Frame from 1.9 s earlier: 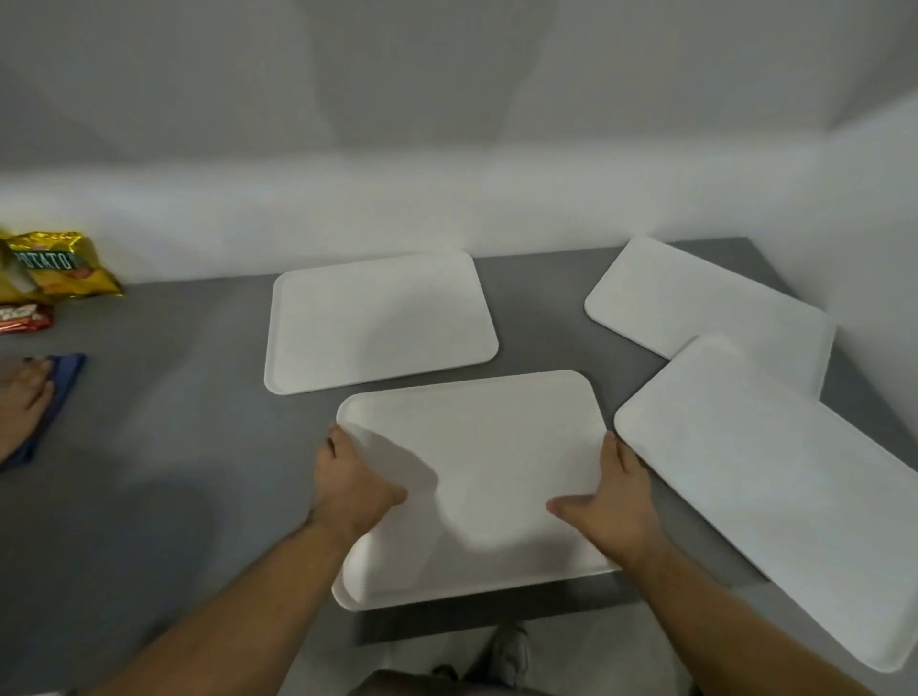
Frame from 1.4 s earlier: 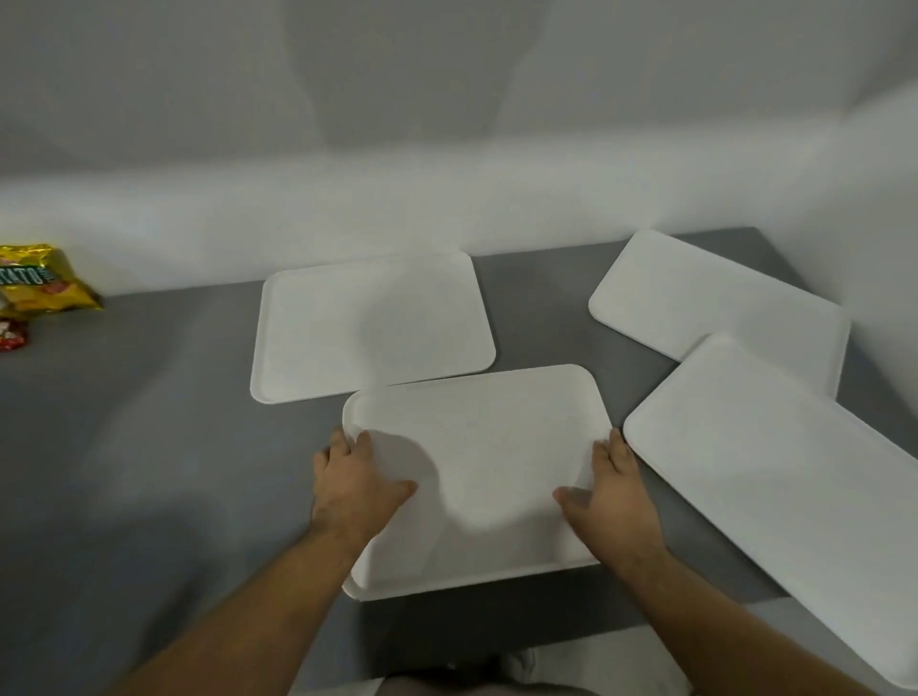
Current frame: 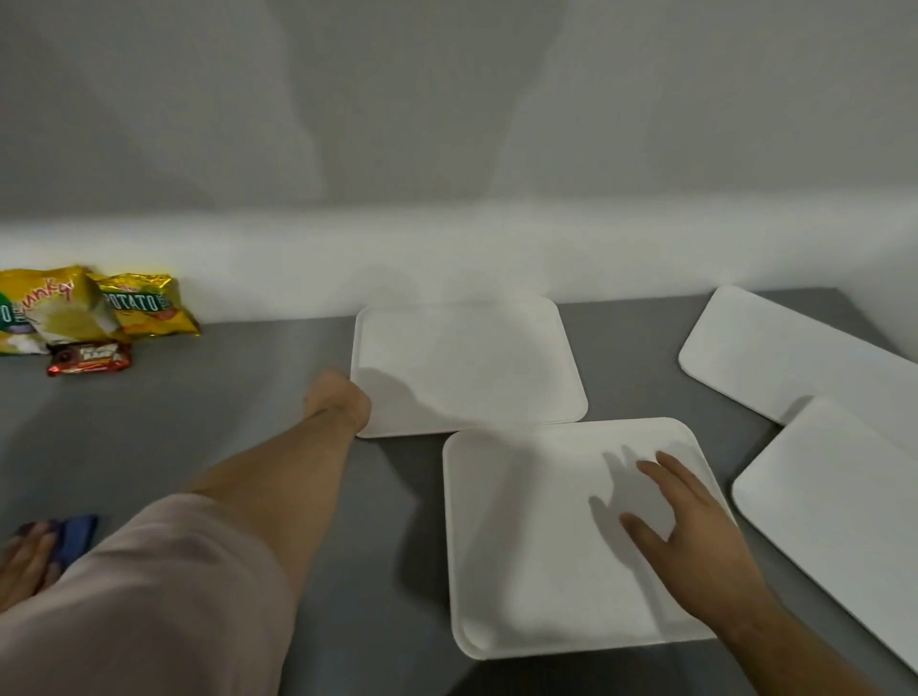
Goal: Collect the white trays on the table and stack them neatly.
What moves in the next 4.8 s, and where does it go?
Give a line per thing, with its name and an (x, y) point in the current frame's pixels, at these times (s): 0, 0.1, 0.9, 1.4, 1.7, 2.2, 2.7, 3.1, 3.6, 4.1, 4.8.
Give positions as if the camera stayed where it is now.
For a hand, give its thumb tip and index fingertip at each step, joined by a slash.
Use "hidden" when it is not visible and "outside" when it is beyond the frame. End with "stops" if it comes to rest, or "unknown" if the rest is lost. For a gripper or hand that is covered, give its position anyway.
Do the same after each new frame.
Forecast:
white tray: (465, 363) (464, 364) (478, 350) (613, 425) (600, 526) (583, 541) (585, 520) (593, 503) (589, 505) (600, 504) (600, 504)
left hand: (354, 402)/(345, 391) (349, 404)/(343, 401) (359, 384)/(372, 402) (456, 434)/(474, 447) (466, 524)/(472, 500) (459, 557)/(456, 533) (466, 529)/(468, 516) (472, 506)/(466, 493) (463, 510)/(456, 505) (506, 511)/(491, 479) (777, 497)/(757, 466)
right hand: (625, 513)/(646, 463) (619, 515)/(639, 462) (680, 473)/(705, 432) (858, 470)/(835, 452) (804, 558)/(792, 550) (766, 571)/(754, 542) (760, 548)/(751, 543) (762, 541)/(756, 528) (771, 558)/(749, 540) (812, 591)/(823, 564) outside

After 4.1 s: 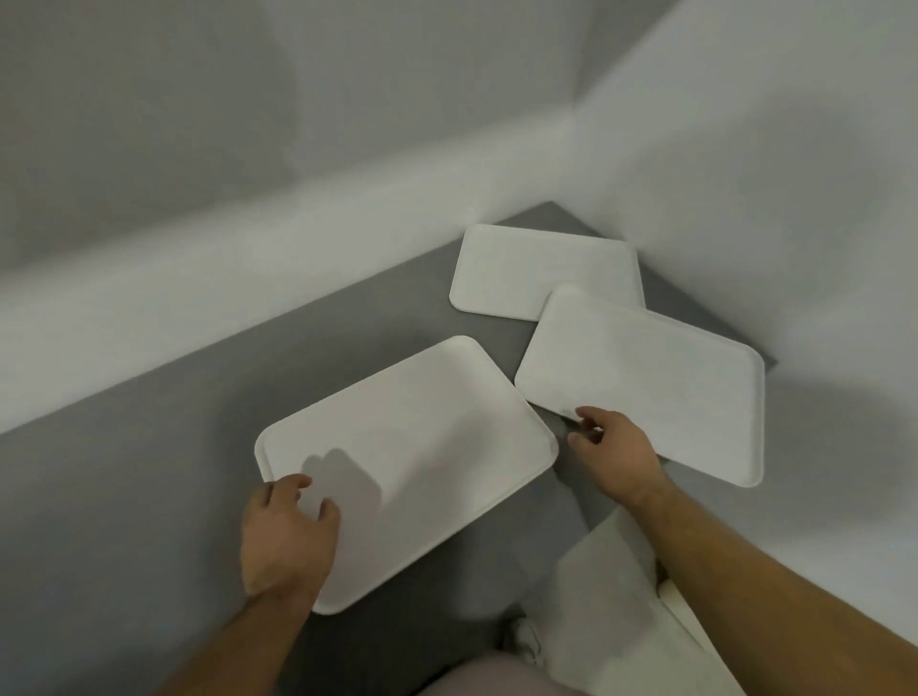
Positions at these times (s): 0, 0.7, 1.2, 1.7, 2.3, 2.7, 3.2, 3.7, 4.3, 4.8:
white tray: (644, 382) (644, 382) (664, 376) (603, 333) (404, 434) (404, 457) (405, 458) (422, 435) (433, 437) (433, 437)
left hand: (326, 504)/(304, 482) (528, 379)/(512, 362) (522, 377)/(499, 357) (417, 308)/(441, 326) (251, 486)/(269, 494) (276, 509)/(280, 504) (285, 503)/(290, 490) (312, 479)/(302, 464) (333, 454)/(294, 429) (438, 358)/(416, 335)
right hand: (573, 435)/(579, 412) (773, 425)/(792, 425) (756, 428)/(768, 437) (732, 338)/(713, 369) (542, 382)/(530, 384) (526, 412)/(514, 394) (530, 414)/(518, 403) (548, 400)/(532, 391) (619, 336)/(617, 338) (639, 290)/(652, 301)

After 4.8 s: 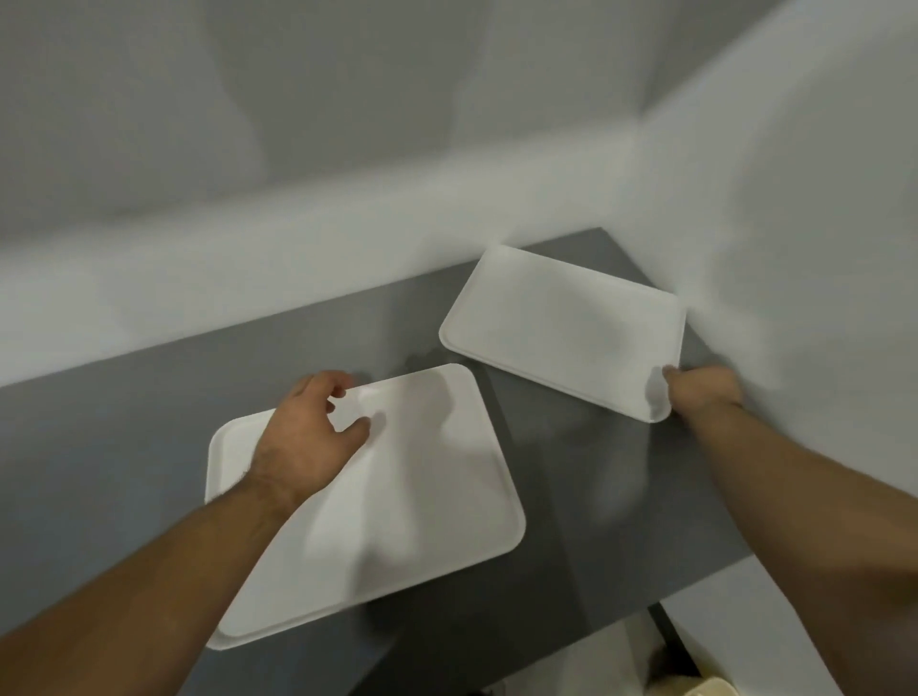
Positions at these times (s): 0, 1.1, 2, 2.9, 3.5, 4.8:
white tray: (567, 329) (553, 324) (345, 487) (359, 492) (352, 497) (486, 378)
left hand: (369, 420)/(352, 387) (377, 406)/(351, 384) (172, 567)/(192, 543) (206, 553)/(215, 535) (242, 601)/(212, 527) (420, 494)/(418, 447)
right hand: (666, 367)/(684, 381) (669, 371)/(667, 365) (500, 465)/(469, 448) (514, 478)/(498, 461) (500, 482)/(498, 461) (577, 442)/(575, 420)

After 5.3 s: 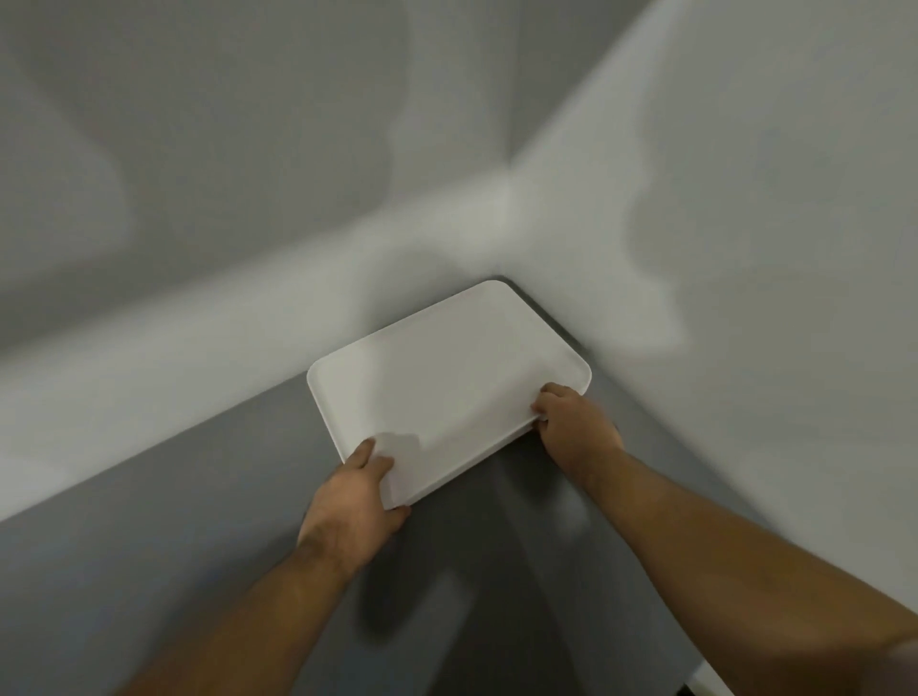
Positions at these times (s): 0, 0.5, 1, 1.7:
white tray: (446, 385) (456, 353) (456, 353) (441, 380)
left hand: (409, 508)/(391, 454) (426, 463)/(409, 418) (424, 463)/(406, 420) (418, 439)/(403, 405)
right hand: (544, 417)/(536, 414) (555, 378)/(545, 372) (556, 378)/(543, 372) (606, 400)/(609, 391)

